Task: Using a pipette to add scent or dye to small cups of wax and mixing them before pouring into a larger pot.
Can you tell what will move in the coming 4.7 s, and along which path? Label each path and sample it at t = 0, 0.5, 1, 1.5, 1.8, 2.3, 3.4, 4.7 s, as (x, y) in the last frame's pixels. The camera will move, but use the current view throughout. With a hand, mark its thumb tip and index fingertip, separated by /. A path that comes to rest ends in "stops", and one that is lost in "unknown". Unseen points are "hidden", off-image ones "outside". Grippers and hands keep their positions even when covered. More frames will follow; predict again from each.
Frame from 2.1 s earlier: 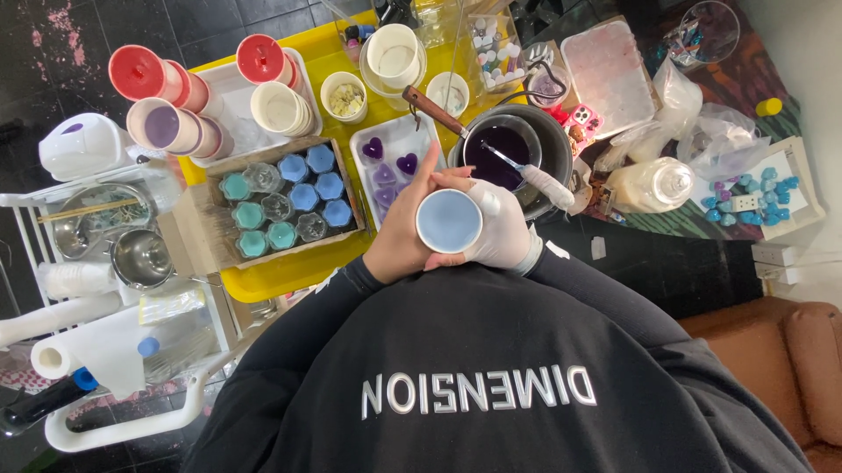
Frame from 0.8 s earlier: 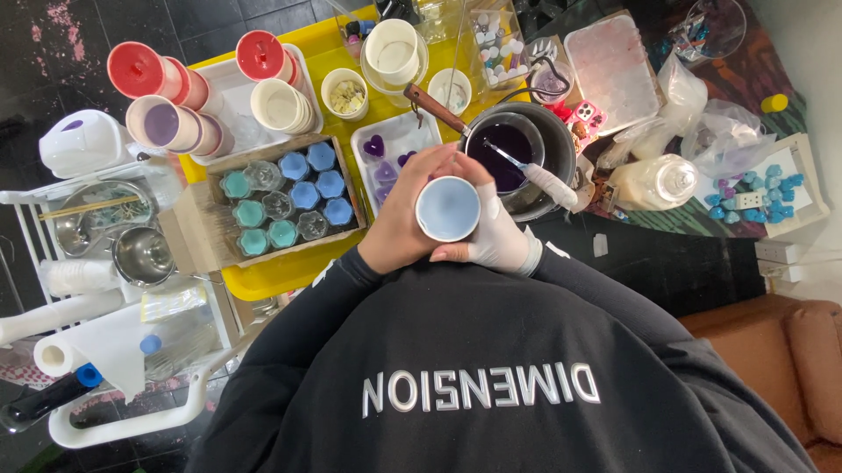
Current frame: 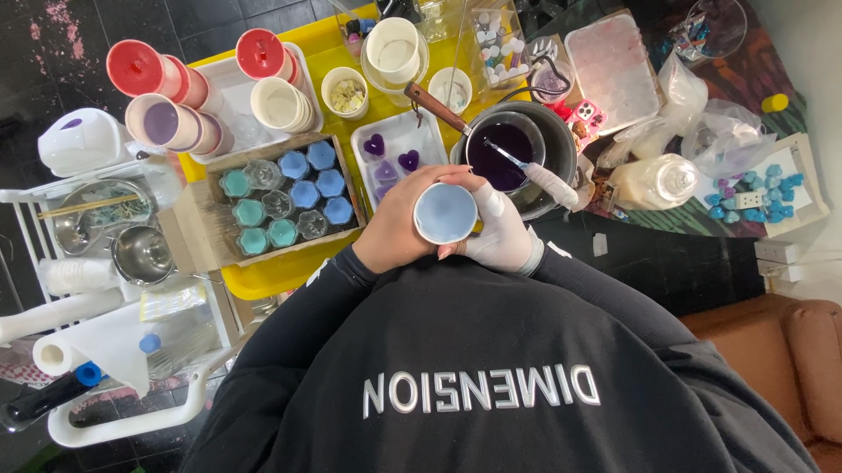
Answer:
left hand: (462, 237)/(462, 169) (446, 252)/(443, 172) (466, 225)/(455, 177) (466, 220)/(453, 173) (464, 217)/(454, 173) (470, 243)/(452, 176) (473, 219)/(456, 168) (469, 223)/(442, 168)

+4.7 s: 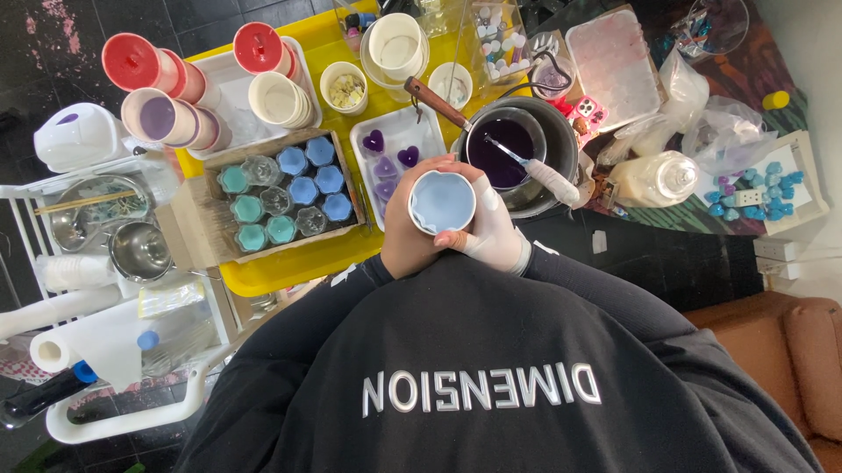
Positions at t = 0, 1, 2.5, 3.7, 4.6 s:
left hand: (470, 220)/(443, 164) (478, 231)/(444, 158) (477, 236)/(451, 159) (480, 224)/(439, 162) (479, 225)/(450, 164)
right hand: (437, 249)/(445, 170) (449, 263)/(450, 159) (462, 257)/(460, 148) (454, 252)/(452, 159) (447, 253)/(455, 164)

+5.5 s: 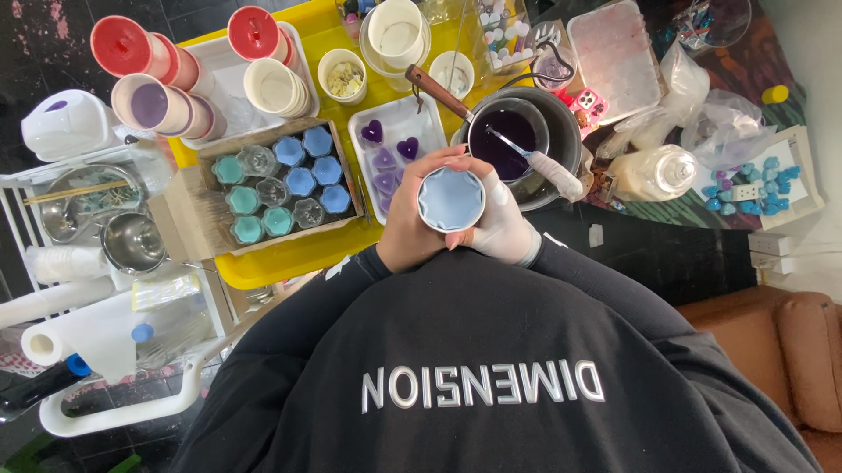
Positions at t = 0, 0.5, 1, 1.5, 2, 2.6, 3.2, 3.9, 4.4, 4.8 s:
metal spoon with white wrapped handle: (538, 162) (538, 162) (538, 162) (538, 162) (538, 162) (538, 162) (540, 162) (536, 135) (545, 131) (553, 125)
left hand: (480, 228)/(447, 159) (477, 225)/(448, 157) (475, 224)/(447, 151) (478, 218)/(449, 160) (478, 229)/(459, 155) (472, 217)/(441, 167) (474, 221)/(445, 174) (477, 225)/(444, 170) (473, 219)/(435, 164) (469, 216)/(431, 165)
right hand: (449, 250)/(454, 165) (445, 247)/(454, 162) (448, 253)/(450, 149) (451, 256)/(454, 150) (464, 240)/(485, 143) (540, 193)/(580, 127) (546, 198)/(586, 139) (535, 151)/(545, 129) (563, 121)/(566, 116) (565, 115)/(567, 114)

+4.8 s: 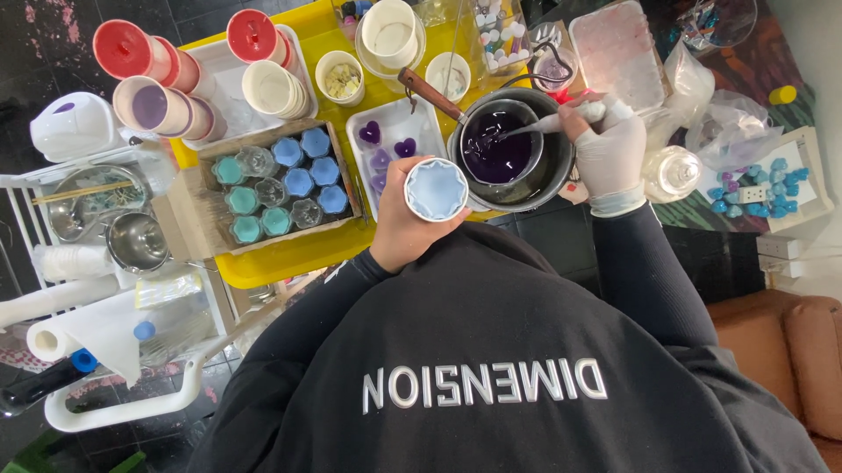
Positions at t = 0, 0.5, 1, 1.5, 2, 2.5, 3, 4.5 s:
paper cup of light blue wax: (435, 191) (439, 187) (437, 188) (438, 187) (435, 187) (435, 189) (448, 181) (446, 207)
metal spoon with white wrapped handle: (550, 124) (576, 142) (591, 145) (548, 168) (568, 199) (592, 158) (592, 147) (482, 221)
left hand: (466, 214)/(428, 163) (470, 212)/(433, 161) (469, 212)/(431, 163) (469, 213)/(432, 161) (467, 211)/(429, 161) (468, 213)/(428, 159) (472, 201)/(442, 144) (473, 225)/(448, 177)
right hand: (562, 113)/(564, 112) (594, 127)/(603, 121) (611, 129)/(620, 126) (563, 184)/(568, 170) (580, 226)/(586, 213) (622, 160)/(619, 156) (645, 157)/(626, 143) (461, 255)/(470, 235)

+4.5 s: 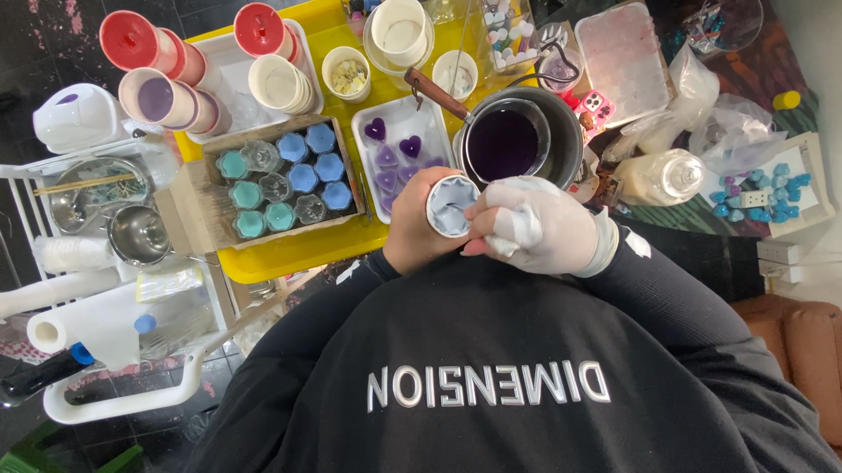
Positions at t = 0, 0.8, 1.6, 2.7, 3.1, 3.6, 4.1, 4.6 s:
paper cup of light blue wax: (453, 206) (450, 200) (453, 211) (446, 205) (451, 200) (468, 229) (479, 239) (468, 218)
metal spoon with white wrapped handle: (489, 221) (498, 182) (518, 208) (512, 195) (505, 189) (487, 201) (458, 211) (484, 183)
left hand: (479, 225)/(455, 177) (473, 219)/(446, 165) (480, 230)/(451, 178) (475, 208)/(434, 175) (475, 217)/(447, 166) (482, 231)/(478, 186) (486, 234)/(485, 193) (495, 229)/(490, 174)
right hand: (468, 254)/(478, 235) (504, 172)/(512, 175) (540, 194)/(537, 197) (543, 168)/(535, 183) (512, 168)/(516, 174) (453, 196)/(467, 193) (424, 213)/(449, 199) (445, 196)/(460, 181)

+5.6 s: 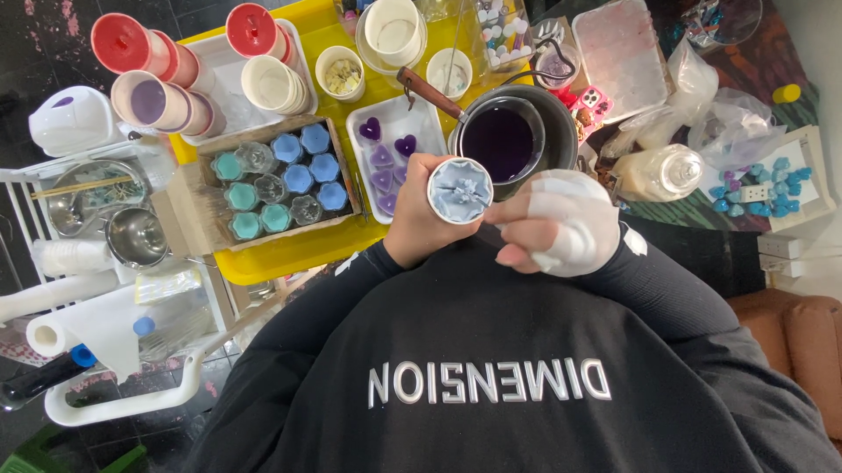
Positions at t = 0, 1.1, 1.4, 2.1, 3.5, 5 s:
paper cup of light blue wax: (459, 191) (446, 188) (444, 196) (452, 210) (457, 204) (466, 193)
metal spoon with white wrapped handle: (507, 218) (517, 219) (512, 219) (498, 210) (489, 211) (524, 189)
left hand: (483, 215)/(450, 163) (473, 210)/(448, 157) (470, 218)/(445, 165) (478, 230)/(456, 177) (489, 232)/(477, 172) (487, 219)/(477, 163)
right hand: (491, 258)/(511, 231) (530, 289)/(536, 231) (515, 269)/(530, 224) (481, 222)/(501, 201) (454, 231)/(473, 205) (512, 194)/(527, 178)

